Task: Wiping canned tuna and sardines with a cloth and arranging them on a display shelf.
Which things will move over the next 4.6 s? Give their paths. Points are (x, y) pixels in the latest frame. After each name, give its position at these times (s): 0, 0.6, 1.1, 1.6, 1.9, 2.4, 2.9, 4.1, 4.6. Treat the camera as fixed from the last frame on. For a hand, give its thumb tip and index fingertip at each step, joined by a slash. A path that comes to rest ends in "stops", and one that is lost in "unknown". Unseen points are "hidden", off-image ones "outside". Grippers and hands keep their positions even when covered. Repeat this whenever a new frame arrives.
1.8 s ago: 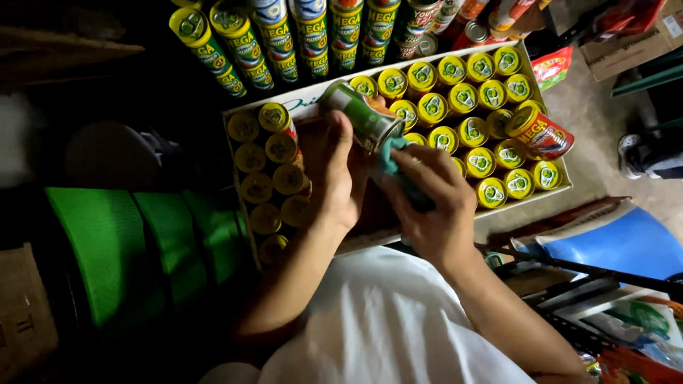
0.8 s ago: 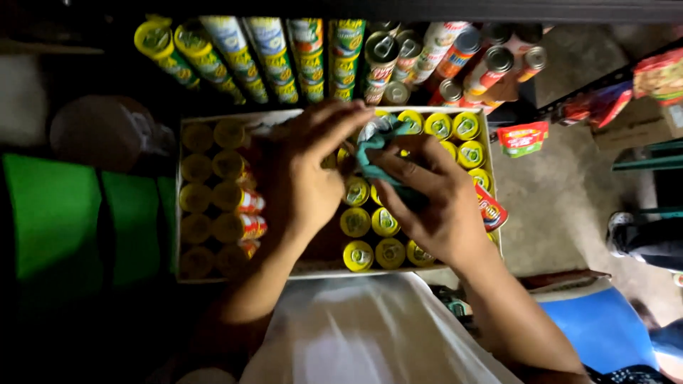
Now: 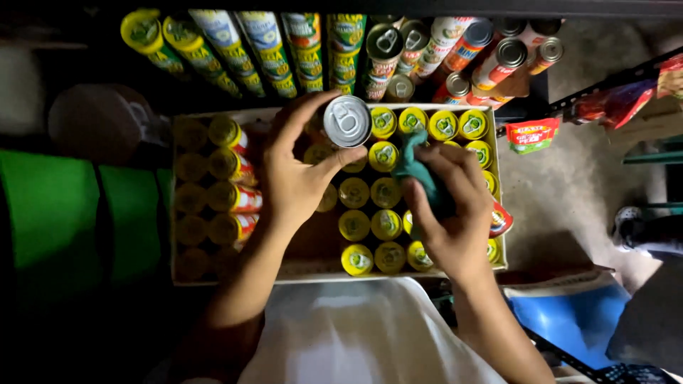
green Fresca tuna can: (344, 123) (323, 141) (360, 182) (337, 177) (280, 184) (257, 190) (261, 197) (273, 205) (269, 237)
teal cloth: (423, 176) (338, 182) (374, 207) (346, 262) stops
left hand: (355, 149)/(339, 98) (323, 180)/(330, 115) (352, 203)/(358, 149) (316, 191)/(312, 144) (260, 198)/(258, 150) (233, 210)/(233, 169) (239, 211)/(243, 170) (249, 197)/(234, 178) (259, 246)/(262, 203)
right hand: (398, 190)/(405, 163) (329, 186)/(349, 143) (374, 188)/(396, 169) (340, 200)/(374, 179) (274, 206)/(309, 173) (255, 213)/(288, 194) (252, 216)/(285, 187) (260, 213)/(267, 193) (253, 246)/(277, 224)

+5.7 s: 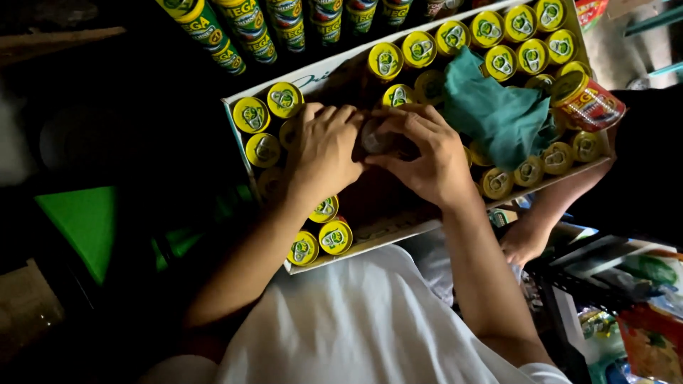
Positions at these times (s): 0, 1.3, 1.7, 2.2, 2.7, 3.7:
green Fresca tuna can: (382, 135) (367, 121) (372, 116) (374, 114) (373, 114) (365, 109)
left hand: (363, 163)/(360, 118) (377, 129)/(343, 101) (379, 133)/(349, 96) (377, 122)/(351, 96) (378, 122)/(352, 92) (386, 133)/(344, 85)
right hand: (373, 163)/(382, 129) (344, 121)/(369, 96) (354, 114)/(375, 96) (356, 112)/(374, 95) (354, 113)/(378, 88) (367, 98)/(390, 72)

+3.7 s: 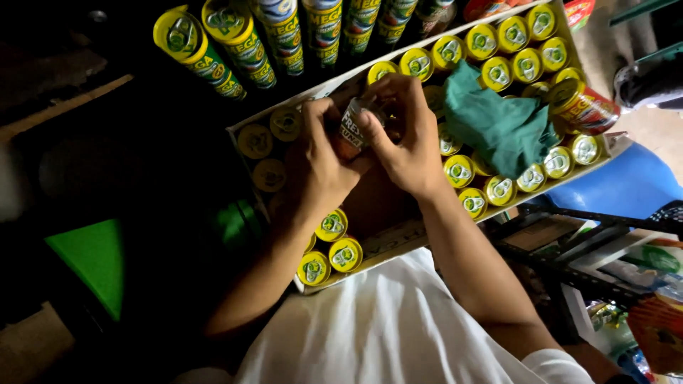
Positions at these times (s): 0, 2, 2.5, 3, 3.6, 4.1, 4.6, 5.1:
right hand: (358, 117)/(379, 91) (604, 127)/(604, 93) (614, 130)/(612, 115) outside outside unknown

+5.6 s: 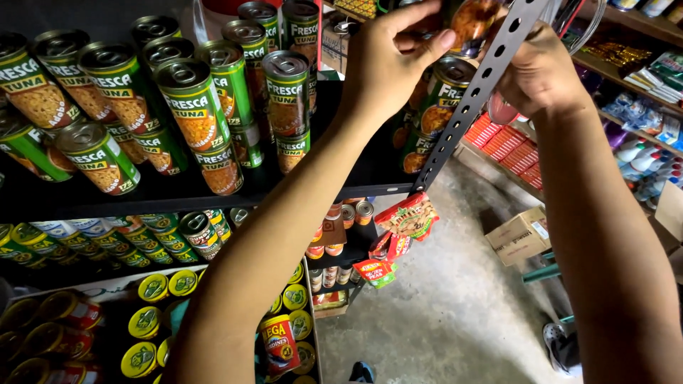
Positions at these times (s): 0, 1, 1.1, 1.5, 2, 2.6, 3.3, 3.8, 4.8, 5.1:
green Fresca tuna can: (472, 21) (474, 41) (473, 43) (468, 41) hidden hidden hidden hidden hidden hidden
red Mega sardine can: (279, 343) (279, 343) (279, 343) (279, 343) (279, 343) (279, 343) (279, 343) (279, 343) (249, 331) outside
left hand: (453, 37)/(442, 3) (449, 63)/(443, 32) (448, 70)/(443, 37) (441, 110)/(429, 55) (393, 182)/(389, 155) (61, 371)/(105, 356) (172, 381)/(174, 371) (216, 342)/(215, 324) outside/(31, 377) outside/(43, 378)
right hand: (494, 36)/(490, 22) (490, 50)/(484, 37) (491, 52)/(485, 37) (518, 66)/(484, 43) (502, 130)/(505, 116) (418, 243)/(424, 243) (259, 345)/(254, 332) (288, 323)/(283, 316) (251, 352)/(257, 312) outside

